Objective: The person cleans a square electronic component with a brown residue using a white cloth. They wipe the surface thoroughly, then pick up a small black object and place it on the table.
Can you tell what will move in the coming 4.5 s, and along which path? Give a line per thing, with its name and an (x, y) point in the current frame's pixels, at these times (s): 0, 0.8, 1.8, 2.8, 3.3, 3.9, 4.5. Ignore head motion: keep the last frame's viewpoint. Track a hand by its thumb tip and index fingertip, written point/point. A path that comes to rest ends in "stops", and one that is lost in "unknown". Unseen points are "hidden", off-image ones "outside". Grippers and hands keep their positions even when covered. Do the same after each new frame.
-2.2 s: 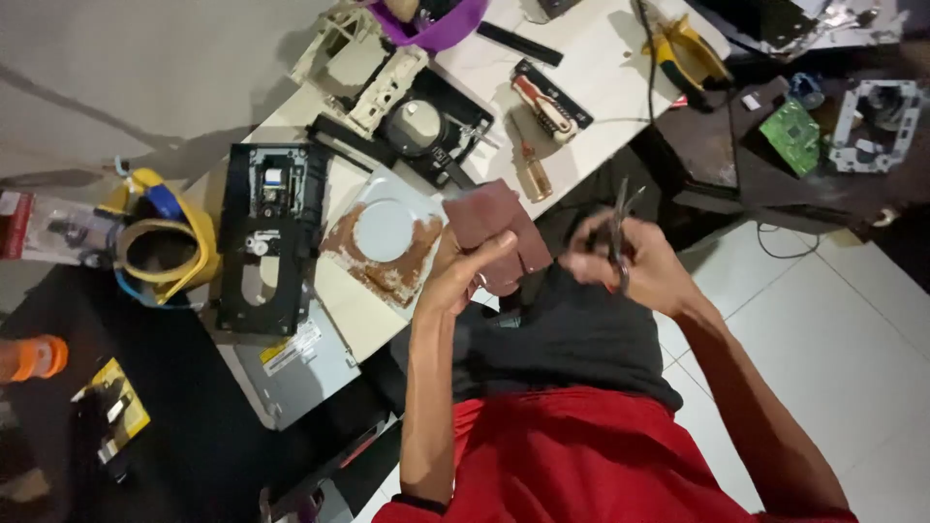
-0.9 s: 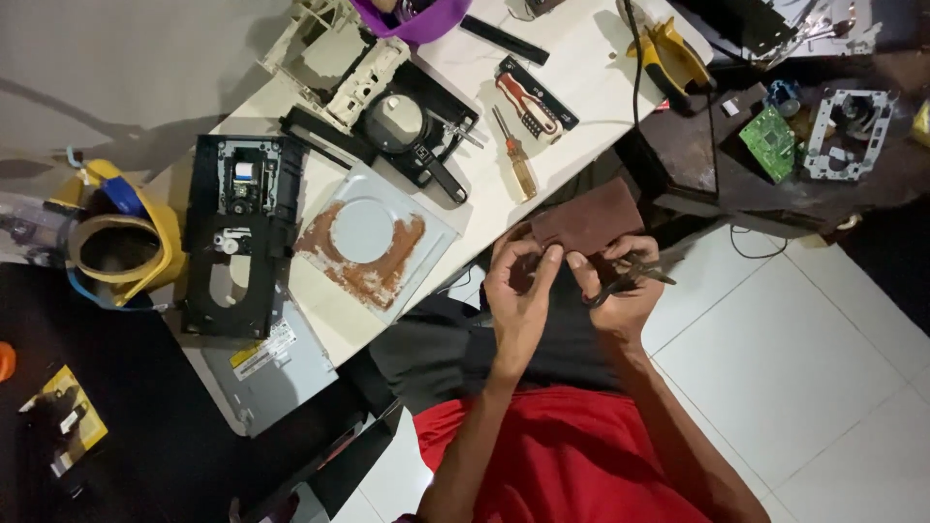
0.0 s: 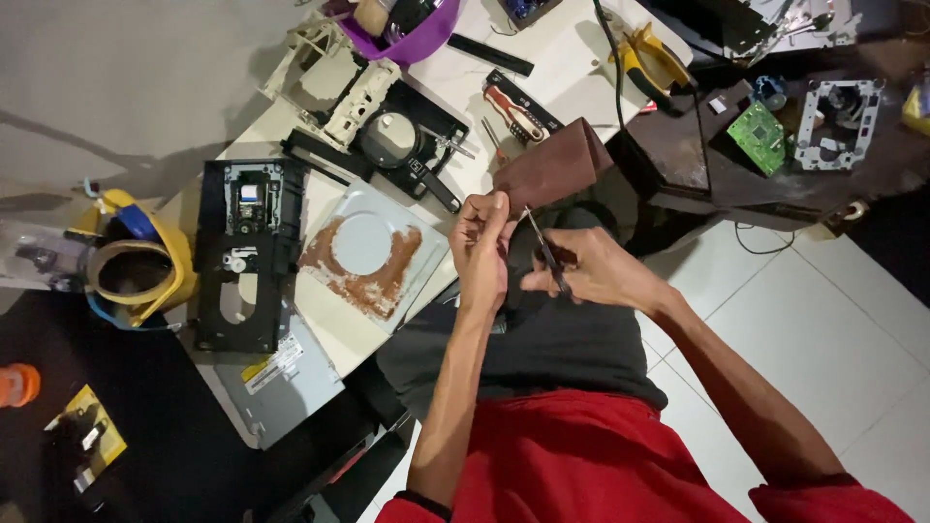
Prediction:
brown sandpaper sheet: (552, 169) (536, 159) (524, 159) (520, 154) (522, 152) (515, 161) (598, 200)
red and black scissors: (548, 254) (538, 239) (526, 230) (523, 228) (514, 216) (576, 222) (641, 229)
small sandpaper piece: hidden hidden hidden hidden hidden (479, 171) (488, 235)
left hand: (501, 194)/(501, 210) (496, 183)/(501, 197) (491, 183)/(495, 197) (488, 179)/(490, 196) (487, 170)/(486, 186) (484, 170)/(493, 187) (501, 244)/(497, 272)
right hand: (524, 282)/(548, 278) (518, 258)/(542, 263) (506, 253)/(541, 255) (499, 248)/(546, 252) (498, 234)/(525, 247) (556, 196)/(526, 142) (612, 220)/(627, 174)

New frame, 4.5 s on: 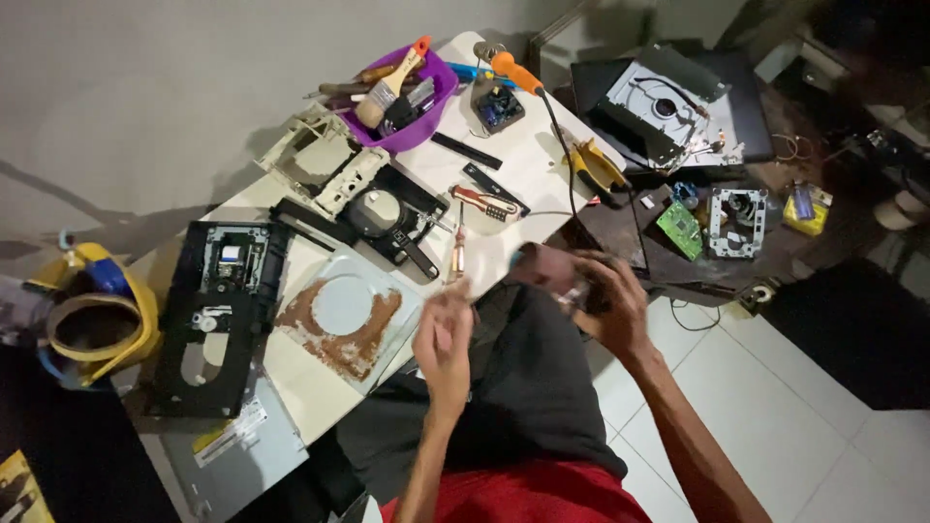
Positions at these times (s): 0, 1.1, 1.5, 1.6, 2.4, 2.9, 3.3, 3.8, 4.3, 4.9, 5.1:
brown sandpaper sheet: (549, 270) (623, 230) (611, 215) stops
red and black scissors: (584, 295) (607, 257) (532, 204) (530, 196) (517, 183) stops
small sandpaper piece: (459, 291) (456, 360) (445, 385) (438, 391) (401, 374) (430, 336) (368, 306) (356, 307) (360, 298) (354, 301) (361, 295)
rusty square metal plate: (346, 317) (346, 317) (346, 317) (346, 317) (346, 317) (346, 317) (337, 302) stops
left hand: (471, 299)/(465, 324) (450, 370)/(459, 380) (471, 368)/(466, 371) (469, 371)/(464, 371) (397, 379)/(398, 364) (370, 373)/(331, 341) (384, 356)/(312, 271) (372, 351)/(312, 268) (364, 337)/(313, 262) (380, 337)/(311, 263) (385, 337)/(315, 264)
right hand: (560, 289)/(572, 251) (620, 270)/(619, 248) (535, 222)/(550, 216) (531, 220)/(553, 203) (503, 238)/(485, 213) (413, 344)/(406, 335) (384, 317)/(370, 315) (369, 304)/(366, 308) (374, 301)/(361, 306) (363, 296)/(352, 299) (367, 288)/(359, 285)

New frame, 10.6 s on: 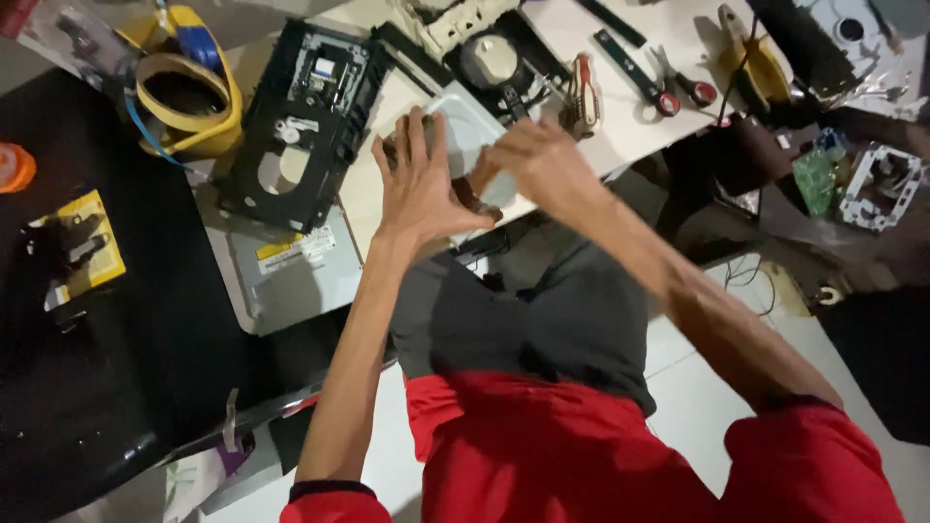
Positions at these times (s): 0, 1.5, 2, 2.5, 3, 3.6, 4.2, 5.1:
small sandpaper piece: (488, 158) (485, 149) (502, 154) (496, 131) (477, 171) (485, 163) (497, 140) (487, 156)
left hand: (498, 215)/(439, 114) (494, 214)/(435, 114) (494, 215)/(437, 115) (499, 210)/(436, 112) (473, 210)/(441, 112) (497, 214)/(441, 116) stops
right hand: (501, 155)/(491, 159) (501, 142)/(491, 143) (515, 155)/(499, 157) (505, 134)/(495, 130) (483, 165)/(475, 172) (489, 161)/(477, 157) (501, 139)/(492, 135) (481, 155)/(481, 147)

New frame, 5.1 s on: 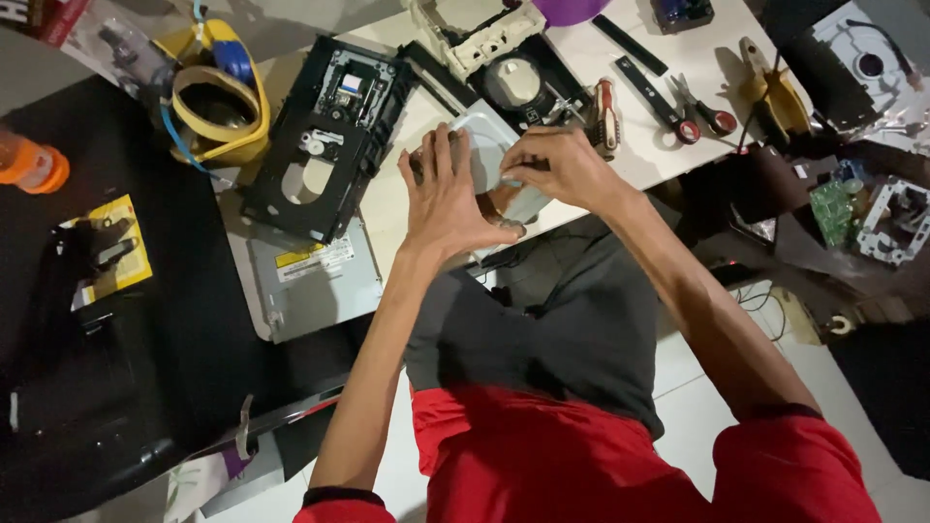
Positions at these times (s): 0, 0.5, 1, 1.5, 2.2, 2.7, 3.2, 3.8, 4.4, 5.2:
small sandpaper piece: (510, 176) (499, 197) (499, 194) (512, 183) (507, 186) (517, 175) (518, 177) (500, 194) (518, 176) (506, 189)
right hand: (504, 175)/(504, 168) (495, 201)/(504, 200) (505, 207)/(508, 206) (511, 185)/(519, 175) (517, 191)/(516, 191) (519, 175)/(530, 179) (513, 180)/(525, 178) (514, 211)/(514, 206) (515, 178)/(527, 173) (516, 187)/(520, 194)

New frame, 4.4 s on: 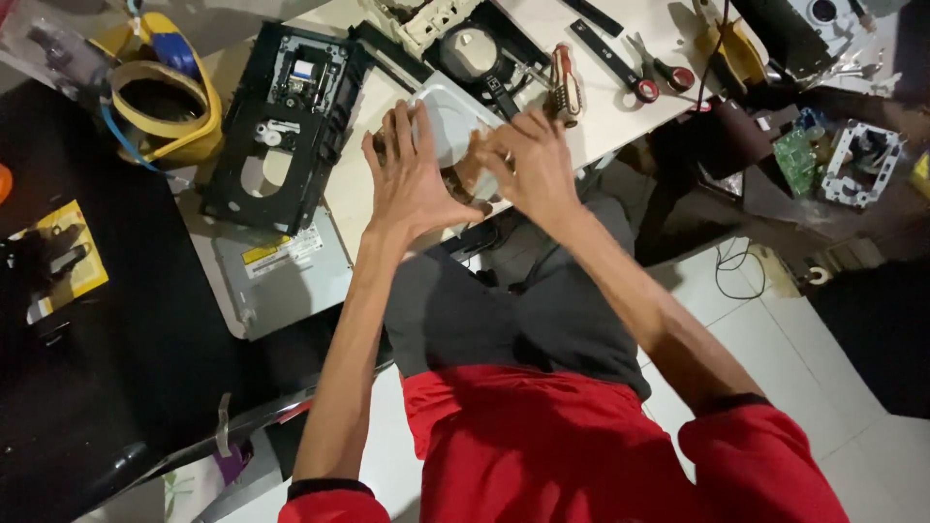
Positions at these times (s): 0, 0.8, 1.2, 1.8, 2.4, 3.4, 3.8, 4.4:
small sandpaper piece: (481, 154) (470, 169) (482, 155) (476, 169) (475, 167) (468, 186) (474, 170) (461, 188)
left hand: (485, 213)/(422, 105) (492, 216)/(423, 108) (492, 213)/(423, 105) (492, 216)/(425, 106) (492, 210)/(425, 105) (484, 225)/(414, 109) (474, 229)/(409, 117) (483, 234)/(415, 119)
right hand: (478, 156)/(490, 150) (480, 166)/(484, 173) (491, 158)/(495, 156) (486, 167)/(488, 173) (481, 167)/(483, 169) (466, 188)/(473, 193) (474, 172)/(482, 169) (473, 201)/(469, 195)

